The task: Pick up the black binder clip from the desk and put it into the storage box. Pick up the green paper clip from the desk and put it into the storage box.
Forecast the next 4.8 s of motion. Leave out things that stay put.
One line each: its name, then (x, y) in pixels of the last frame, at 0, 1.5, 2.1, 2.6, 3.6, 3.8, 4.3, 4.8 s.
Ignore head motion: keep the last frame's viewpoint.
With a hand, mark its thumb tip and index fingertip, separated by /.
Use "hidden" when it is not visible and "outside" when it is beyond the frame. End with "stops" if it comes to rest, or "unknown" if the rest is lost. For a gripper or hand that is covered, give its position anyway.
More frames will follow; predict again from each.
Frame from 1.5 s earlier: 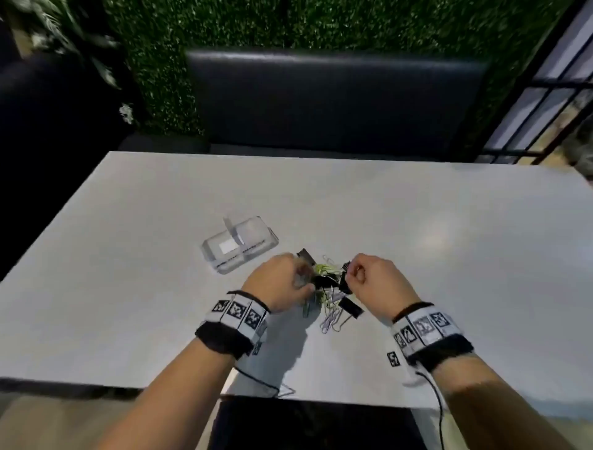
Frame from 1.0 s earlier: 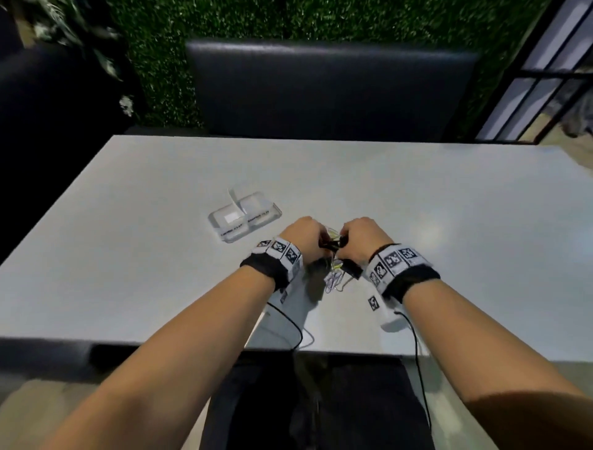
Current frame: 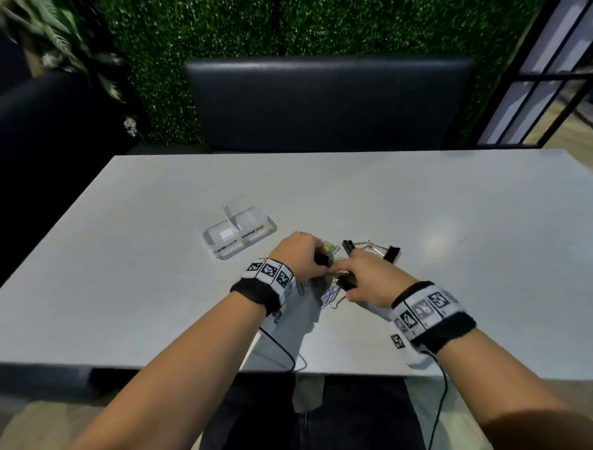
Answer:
black binder clip: (322, 260) (247, 266) stops
bunch of silver paper clips: hidden hidden (244, 207) (219, 233) stops
left hand: (329, 269)/(324, 257) (320, 265)/(324, 262) (242, 211)/(238, 208) (215, 217)/(208, 216) (314, 257)/(320, 257) (313, 257)/(317, 256) (322, 266)/(317, 264) (319, 257)/(323, 258)
right hand: (348, 294)/(329, 273) (355, 267)/(352, 269) (261, 212)/(264, 212) (239, 211)/(235, 216) (338, 252)/(334, 257) (331, 255)/(332, 256) (339, 266)/(340, 266) (344, 256)/(345, 260)

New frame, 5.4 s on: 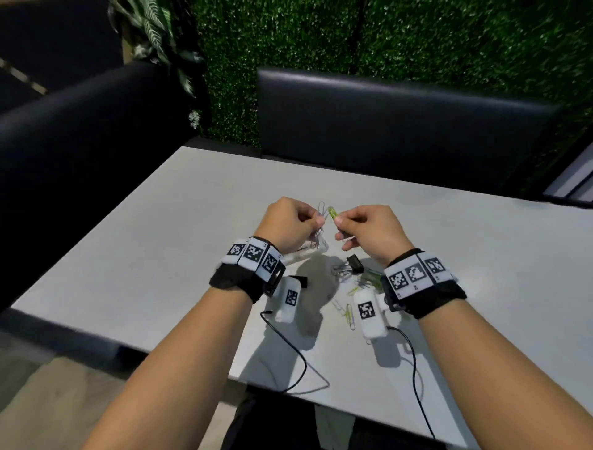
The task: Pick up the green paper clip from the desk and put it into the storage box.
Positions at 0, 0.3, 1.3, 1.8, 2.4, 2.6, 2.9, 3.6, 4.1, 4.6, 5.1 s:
black binder clip: (354, 264) (355, 264) (358, 263) (355, 251) (349, 250) stops
bunch of silver paper clips: (321, 215) (264, 217) hidden hidden hidden hidden hidden hidden hidden hidden hidden
green paper clip: (333, 213) (271, 219) hidden hidden hidden hidden hidden hidden hidden hidden hidden
bunch of mixed paper clips: hidden hidden hidden hidden hidden hidden (367, 288) (270, 214) hidden hidden hidden
left hand: (321, 218)/(319, 226) (265, 220)/(263, 225) (366, 268)/(361, 258) (350, 258)/(346, 250) (369, 308)/(366, 284) (362, 294)/(366, 288) (360, 288)/(362, 285) (273, 221)/(271, 221) (321, 245)/(321, 246) (360, 320)/(351, 283) (374, 315)/(353, 284)
right hand: (338, 220)/(338, 223) (274, 226)/(275, 228) (399, 289)/(373, 272) (396, 288)/(369, 257) (376, 304)/(394, 299) (383, 300)/(388, 296) (394, 292)/(398, 293) (291, 230)/(295, 232) (356, 241)/(351, 247) (404, 304)/(392, 289) (389, 300)/(399, 293)

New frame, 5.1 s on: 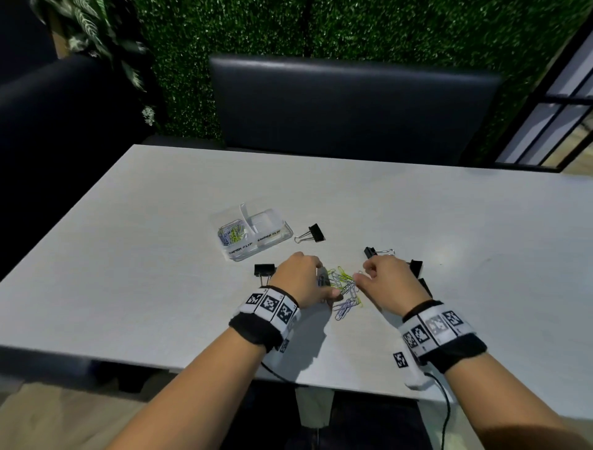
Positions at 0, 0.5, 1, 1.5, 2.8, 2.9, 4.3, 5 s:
bunch of green paper clips: hidden hidden (344, 274) (341, 247) hidden hidden hidden hidden
left hand: (341, 292)/(320, 265) (323, 277)/(330, 278) (320, 274)/(318, 271) (314, 256)/(315, 261) (327, 278)/(335, 271) (327, 292)/(320, 268) (324, 290)/(329, 286) (236, 220)/(229, 221)
right hand: (354, 276)/(364, 268) (355, 279)/(355, 278) (353, 279)/(353, 277) (341, 253)/(345, 252) (363, 282)/(336, 268) (360, 297)/(348, 267) (356, 285)/(353, 288) (234, 225)/(240, 227)

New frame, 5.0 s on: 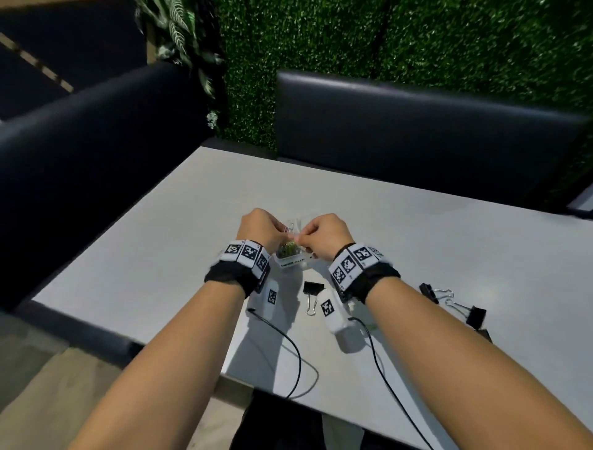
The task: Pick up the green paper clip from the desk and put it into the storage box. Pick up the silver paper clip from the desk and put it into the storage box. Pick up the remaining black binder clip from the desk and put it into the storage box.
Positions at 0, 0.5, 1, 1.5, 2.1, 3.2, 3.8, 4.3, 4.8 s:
black binder clip: (369, 260) (369, 260) (369, 260) (369, 260) (369, 260) (369, 260) (369, 260) (366, 263) (346, 228)
black binder clip: (313, 290) (313, 290) (313, 290) (313, 290) (313, 290) (313, 290) (313, 290) (333, 291) (313, 238)
green paper clip: hidden (380, 327) (380, 327) (380, 327) (418, 329) hidden hidden hidden hidden
left hand: (293, 235)/(286, 234) (373, 296)/(365, 292) (366, 322)/(363, 325) (375, 306)/(376, 311) (386, 331)/(386, 330) (289, 239)/(302, 247) (323, 269)/(313, 273) (332, 297)/(327, 289) (319, 222)/(309, 216)
right hand: (292, 240)/(299, 243) (419, 292)/(416, 299) (394, 321)/(408, 326) (417, 316)/(423, 325) (411, 331)/(432, 334) (338, 248)/(335, 248) (376, 236)/(369, 239) (374, 270)/(365, 265) (340, 236)/(341, 224)

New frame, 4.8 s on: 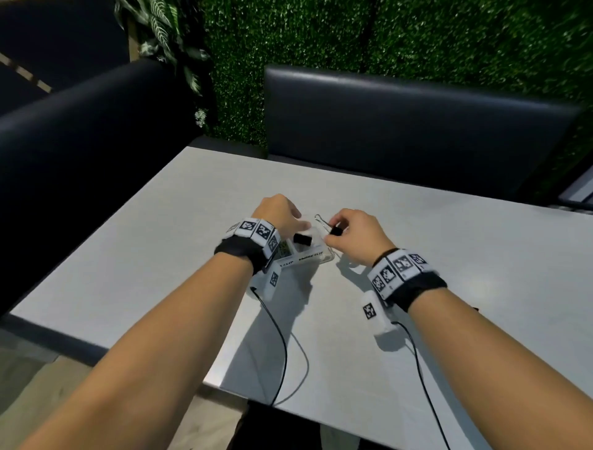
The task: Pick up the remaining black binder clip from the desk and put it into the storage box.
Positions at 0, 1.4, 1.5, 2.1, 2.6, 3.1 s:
black binder clip: hidden (409, 292) (405, 293) (341, 241) (301, 238) hidden
black binder clip: (481, 341) (481, 341) (481, 341) (421, 316) (326, 235) (307, 232)
left hand: (307, 223)/(297, 217) (406, 296)/(407, 291) (404, 296)/(403, 290) (345, 244)/(343, 236) (302, 219)/(296, 214) (255, 220)/(259, 219)
right hand: (329, 237)/(330, 225) (454, 323)/(495, 340) (443, 335)/(482, 337) (412, 333)/(417, 301) (312, 248)/(329, 235) (319, 214)/(324, 217)

